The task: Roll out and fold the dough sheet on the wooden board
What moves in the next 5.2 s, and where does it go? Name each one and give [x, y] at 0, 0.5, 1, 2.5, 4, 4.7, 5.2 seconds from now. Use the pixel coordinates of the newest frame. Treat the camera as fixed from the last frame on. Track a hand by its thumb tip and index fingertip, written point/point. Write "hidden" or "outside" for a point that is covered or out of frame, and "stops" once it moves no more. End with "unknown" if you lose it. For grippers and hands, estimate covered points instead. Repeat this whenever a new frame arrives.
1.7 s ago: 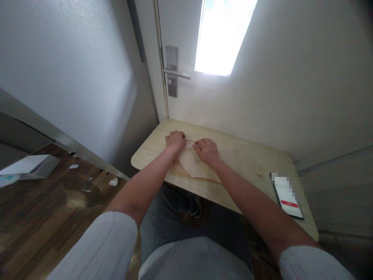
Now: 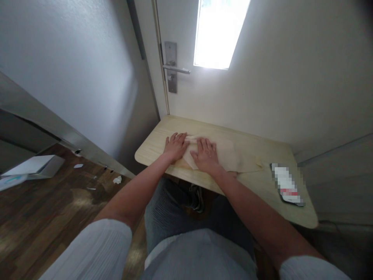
wooden rolling pin: [192, 141] [193, 142] [196, 147] [202, 147] [204, 153] [207, 158] [206, 166]
left hand: [188, 141]/[187, 134] [189, 139]/[188, 137] [188, 136]/[188, 132] [180, 144]/[180, 143] [201, 140]/[201, 134] [203, 148]/[203, 140] [201, 160]/[202, 150]
right hand: [192, 152]/[198, 140] [197, 149]/[196, 141] [199, 153]/[198, 148] [209, 152]/[210, 148] [210, 148]/[213, 142] [213, 156]/[216, 148] [209, 174]/[214, 161]

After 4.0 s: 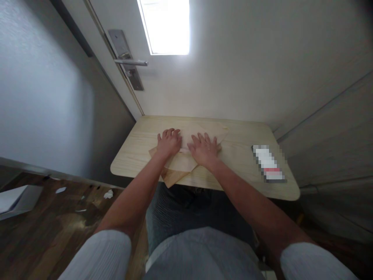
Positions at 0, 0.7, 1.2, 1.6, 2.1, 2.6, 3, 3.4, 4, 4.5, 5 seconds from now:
wooden rolling pin: [186, 150] [188, 155] [188, 165] [188, 166] [193, 144] [188, 144] [184, 151] [178, 158] [187, 159] [200, 148] [201, 146]
pale dough sheet: [190, 148] [189, 147] [187, 148] [189, 148] [191, 148] [188, 149] [190, 147] [190, 145] [192, 149] [196, 155] [198, 153]
wooden cutting board: [188, 152] [188, 152] [188, 152] [188, 152] [188, 152] [188, 152] [188, 152] [188, 152] [191, 154] [197, 159] [199, 157]
left hand: [180, 137]/[180, 130] [183, 145]/[182, 136] [181, 160]/[181, 149] [182, 162]/[180, 150] [192, 127]/[190, 122] [189, 127]/[186, 121] [181, 139]/[183, 131] [174, 148]/[175, 140] [178, 155]/[175, 146] [188, 172]/[182, 158] [192, 132]/[189, 127]
right hand: [190, 144]/[192, 137] [193, 153]/[196, 143] [191, 173]/[194, 157] [195, 171]/[194, 164] [198, 146]/[200, 143] [194, 139]/[200, 131] [185, 157]/[190, 144] [179, 174]/[182, 158] [196, 164]/[194, 160] [212, 154]/[210, 150] [209, 148]/[206, 144]

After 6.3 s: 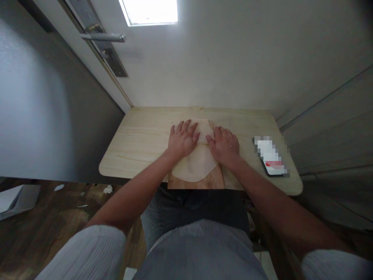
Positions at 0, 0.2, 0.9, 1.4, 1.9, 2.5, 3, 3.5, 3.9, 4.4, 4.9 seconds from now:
wooden rolling pin: [202, 141] [203, 145] [203, 147] [202, 138] [204, 138] [205, 153] [206, 157] [204, 142] [204, 156] [204, 157] [206, 166]
left hand: [199, 134]/[197, 124] [199, 143]/[198, 132] [199, 136]/[196, 126] [197, 124]/[195, 115] [200, 132]/[199, 123] [202, 146]/[200, 135] [202, 154]/[198, 144] [198, 132]/[193, 122] [198, 147]/[197, 136] [198, 149]/[195, 138] [199, 169]/[196, 152]
right hand: [209, 137]/[215, 129] [210, 148]/[217, 135] [211, 138]/[215, 129] [207, 124]/[213, 118] [208, 133]/[215, 123] [210, 148]/[218, 137] [214, 153]/[217, 143] [211, 137]/[214, 126] [212, 153]/[218, 141] [212, 148]/[216, 137] [215, 165]/[220, 150]

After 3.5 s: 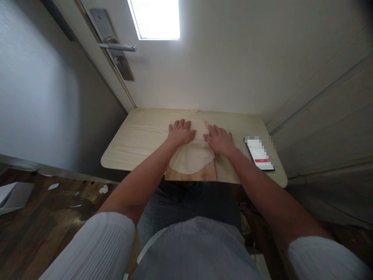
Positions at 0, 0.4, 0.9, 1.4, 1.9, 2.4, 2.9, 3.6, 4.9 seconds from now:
wooden rolling pin: [200, 140] [199, 152] [199, 152] [200, 159] [199, 155] [199, 153] [199, 162] [198, 159] [200, 169]
left hand: [194, 130]/[190, 122] [194, 143]/[193, 133] [193, 144]/[192, 135] [194, 161]/[192, 146] [194, 154]/[192, 142] [195, 154]/[192, 142] [195, 166]/[193, 151] [196, 162]/[193, 147] [194, 181]/[193, 165]
right hand: [206, 135]/[209, 125] [206, 149]/[213, 138] [206, 144]/[210, 135] [208, 159]/[213, 146] [206, 150]/[210, 140] [206, 149]/[210, 138] [206, 160]/[211, 148] [205, 157]/[210, 145] [207, 175]/[208, 167]

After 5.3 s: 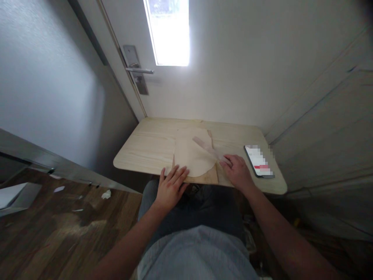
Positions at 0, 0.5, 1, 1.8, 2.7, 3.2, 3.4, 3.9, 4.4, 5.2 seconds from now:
wooden rolling pin: [212, 152] [187, 152] [185, 150] [187, 166] [185, 174] [187, 174] [194, 162] [196, 160] [203, 165] [209, 164]
left hand: [188, 185]/[190, 171] [179, 181]/[178, 170] [180, 135]/[179, 131] [184, 158]/[186, 149] [181, 171]/[184, 160] [183, 178]/[181, 171] [191, 169]/[185, 165] [192, 149]/[190, 145] [202, 158]/[201, 152] [209, 168]/[207, 156]
right hand: [221, 161]/[222, 158] [198, 155]/[198, 149] [190, 145]/[193, 137] [187, 168]/[192, 155] [182, 191]/[189, 170] [196, 179]/[192, 172] [203, 165]/[199, 160] [196, 144]/[198, 136] [204, 151]/[205, 142] [211, 160]/[212, 148]

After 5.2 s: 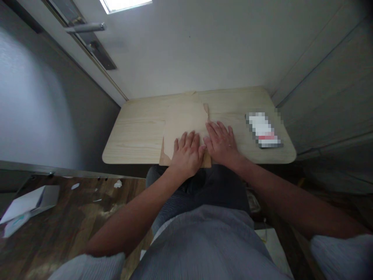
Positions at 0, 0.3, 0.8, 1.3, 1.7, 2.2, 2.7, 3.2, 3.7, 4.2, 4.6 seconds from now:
wooden rolling pin: [203, 144] [207, 148] [193, 159] [195, 136] [189, 126] [185, 126] [188, 131] [192, 142] [197, 150] [200, 153] [200, 157]
pale dough sheet: [185, 131] [186, 133] [185, 133] [183, 134] [173, 133] [174, 132] [178, 131] [173, 129] [172, 130] stops
wooden cutting board: [185, 135] [185, 135] [185, 135] [185, 136] [176, 135] stops
left hand: [204, 148]/[201, 134] [209, 154]/[205, 142] [178, 171]/[176, 159] [175, 173]/[178, 165] [189, 174]/[195, 166] [180, 145]/[183, 139] [178, 109]/[177, 109] [185, 133]/[185, 122] [186, 144]/[189, 134] [187, 152]/[192, 145] [187, 159]/[191, 150]
right hand: [206, 138]/[206, 124] [211, 143]/[208, 131] [209, 160]/[208, 153] [205, 142]/[209, 138] [201, 128]/[202, 124] [193, 113]/[193, 109] [193, 126]/[196, 115] [191, 156]/[198, 133] [190, 173]/[200, 145] [194, 178]/[201, 153] [196, 184]/[202, 160]

